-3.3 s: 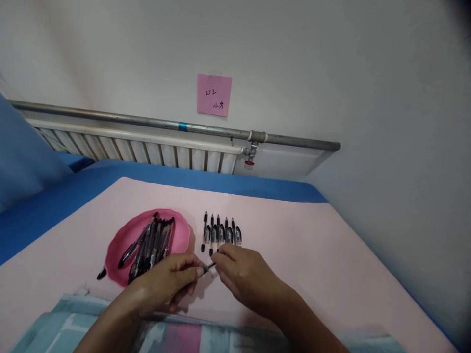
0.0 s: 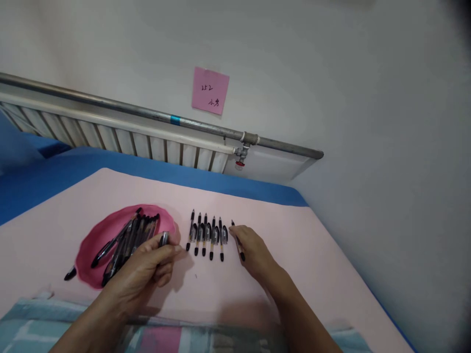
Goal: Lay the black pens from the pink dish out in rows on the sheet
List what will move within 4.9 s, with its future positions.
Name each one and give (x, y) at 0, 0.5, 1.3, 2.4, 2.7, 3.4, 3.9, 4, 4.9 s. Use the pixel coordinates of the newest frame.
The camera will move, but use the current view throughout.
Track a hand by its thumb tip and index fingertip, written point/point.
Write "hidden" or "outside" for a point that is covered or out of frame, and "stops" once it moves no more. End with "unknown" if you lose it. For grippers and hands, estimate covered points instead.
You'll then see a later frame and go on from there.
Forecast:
black pen with clear barrel: (238, 241) (230, 245) (227, 241) stops
clear and black pen cap: (164, 239) (166, 241) (168, 242) (192, 256) (216, 235) (235, 241) (236, 237) (236, 236) (232, 236)
left hand: (182, 246)/(173, 243) (184, 247)/(174, 247) (186, 247)/(177, 247) (196, 247)/(207, 251) (194, 242)/(211, 253) (196, 247)/(207, 257) (197, 250)/(206, 259) stops
right hand: (239, 243)/(226, 230) (235, 246)/(230, 242) (232, 245)/(227, 243) (195, 272)/(187, 277) (221, 242)/(213, 232) (239, 242)/(239, 243) (243, 240)/(240, 246) (243, 239)/(238, 242) (239, 235)/(234, 236)

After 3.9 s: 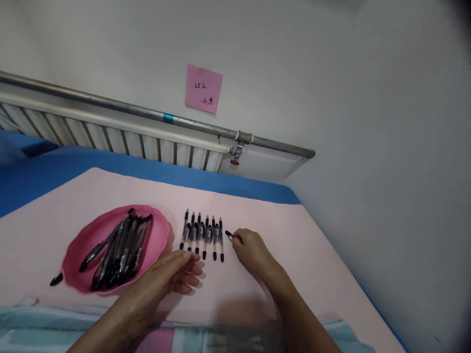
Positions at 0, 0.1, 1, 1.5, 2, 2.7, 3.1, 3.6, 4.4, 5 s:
clear and black pen cap: (230, 236) (231, 235) (227, 235) (228, 234) (219, 231) stops
black pen with clear barrel: (105, 242) (105, 242) (105, 242) (105, 242) (105, 242) (120, 215) (115, 222) (132, 244) (203, 256) (216, 249)
clear and black pen cap: (88, 260) (88, 260) (88, 260) (88, 260) (88, 260) hidden hidden (120, 271) (186, 287) (175, 286)
left hand: (191, 250)/(200, 259) (191, 251)/(200, 259) (191, 253)/(200, 260) (191, 253)/(199, 260) (176, 240)/(176, 248) (121, 231)/(124, 219) (120, 231)/(123, 223) (142, 223)/(145, 220) (200, 256)/(204, 274) (188, 248)/(199, 264)
right hand: (237, 239)/(234, 245) (237, 237)/(233, 241) (234, 234)/(229, 235) (233, 232)/(228, 234) (230, 228)/(229, 232) (228, 229)/(227, 233) (228, 231)/(226, 234) (230, 228)/(228, 232) (213, 236)/(200, 247) (227, 223)/(216, 238)

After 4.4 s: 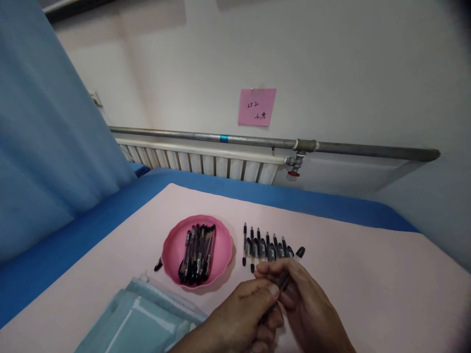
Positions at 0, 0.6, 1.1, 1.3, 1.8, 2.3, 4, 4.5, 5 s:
black pen with clear barrel: (282, 280) (295, 276) (294, 279) (286, 284) (267, 288) (264, 291) (207, 247) (254, 282) (256, 291)
clear and black pen cap: (266, 310) (251, 305) (258, 313) (260, 314) (253, 303) (247, 312) hidden (264, 280) (262, 289)
left hand: (277, 280)/(283, 302) (259, 267)/(272, 288) (261, 265)/(280, 292) (264, 266)/(284, 296) (253, 255)/(273, 289) (261, 263)/(279, 290) (211, 228)/(216, 237) (251, 258)/(257, 267) (254, 264)/(260, 266)
right hand: (289, 260)/(273, 269) (305, 247)/(291, 263) (308, 250)/(292, 261) (302, 260)/(285, 269) (273, 269)/(260, 283) (273, 264)/(262, 279) unknown

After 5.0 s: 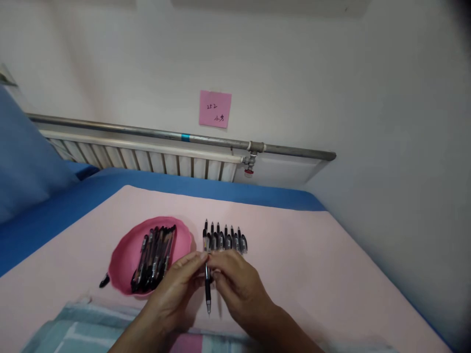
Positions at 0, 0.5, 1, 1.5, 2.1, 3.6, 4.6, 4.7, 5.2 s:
black pen with clear barrel: (208, 277) (244, 244) (256, 250) (251, 249) stops
clear and black pen cap: (214, 275) (211, 283) (211, 286) (210, 285) (212, 279) (255, 231) (254, 243) stops
left hand: (206, 254)/(212, 255) (215, 263)/(220, 266) (219, 268)/(221, 272) (217, 266)/(219, 271) (220, 273)/(218, 257) (211, 259)/(211, 251) (214, 264)/(215, 258) stops
right hand: (219, 272)/(207, 270) (245, 246)/(238, 239) (253, 240)/(252, 236) (256, 250)/(250, 244) (254, 248)/(247, 243) (256, 239)/(254, 238) (261, 248)/(256, 250) (259, 246)/(256, 252) (258, 246)/(252, 249)

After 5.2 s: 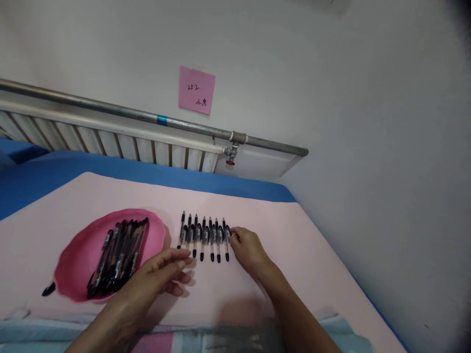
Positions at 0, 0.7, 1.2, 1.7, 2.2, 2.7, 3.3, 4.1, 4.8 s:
black pen with clear barrel: (102, 259) hidden hidden (109, 243) (122, 254) (152, 273) (153, 312) (169, 243) (165, 244)
clear and black pen cap: (108, 239) hidden hidden (113, 233) (132, 224) (152, 237) (181, 263) (195, 256) (180, 263)
left hand: (185, 258)/(188, 254) (108, 230)/(109, 231) (122, 236)/(113, 228) (111, 239)/(111, 230) (132, 233)/(134, 221) (160, 246)/(156, 236) (183, 260)/(183, 260) (172, 243)/(174, 236) (169, 239)/(173, 244)
right hand: (233, 236)/(227, 238) (236, 229)/(233, 231) (238, 230)/(233, 231) (238, 230)/(233, 232) (237, 229)/(233, 232) (237, 226)/(234, 229) (195, 251)/(188, 245) (195, 244)/(199, 252) (180, 264)/(178, 268)

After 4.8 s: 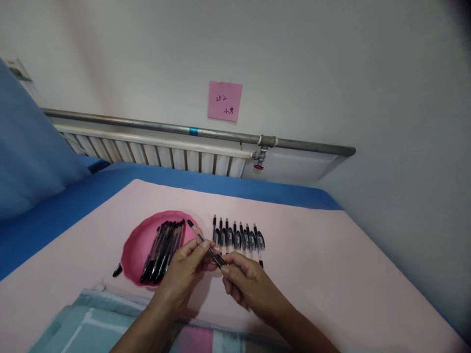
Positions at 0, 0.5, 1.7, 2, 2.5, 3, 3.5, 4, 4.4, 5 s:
black pen with clear barrel: (206, 245) (203, 244) (211, 262) (214, 265) (237, 278) (274, 247) (268, 247) (267, 247) (266, 239) (266, 239)
clear and black pen cap: (222, 265) (219, 263) (226, 265) (226, 276) (228, 280) (230, 283) (230, 282) (230, 279) (230, 269) (228, 265)
left hand: (210, 241)/(213, 246) (210, 240)/(212, 244) (216, 253)/(219, 258) (218, 253)/(223, 260) (222, 256)/(232, 265) (224, 258)/(232, 273) (224, 257)/(231, 273) (229, 265)/(231, 271) (226, 263)/(223, 257) (226, 266)/(221, 261)
right hand: (221, 266)/(218, 270) (219, 264)/(216, 266) (222, 269)/(218, 262) (231, 266)/(221, 257) (238, 274)/(226, 266) (271, 234)/(267, 235) (272, 250)/(267, 242) (273, 252)/(266, 243) (240, 263)/(237, 269) (236, 271)/(232, 269)

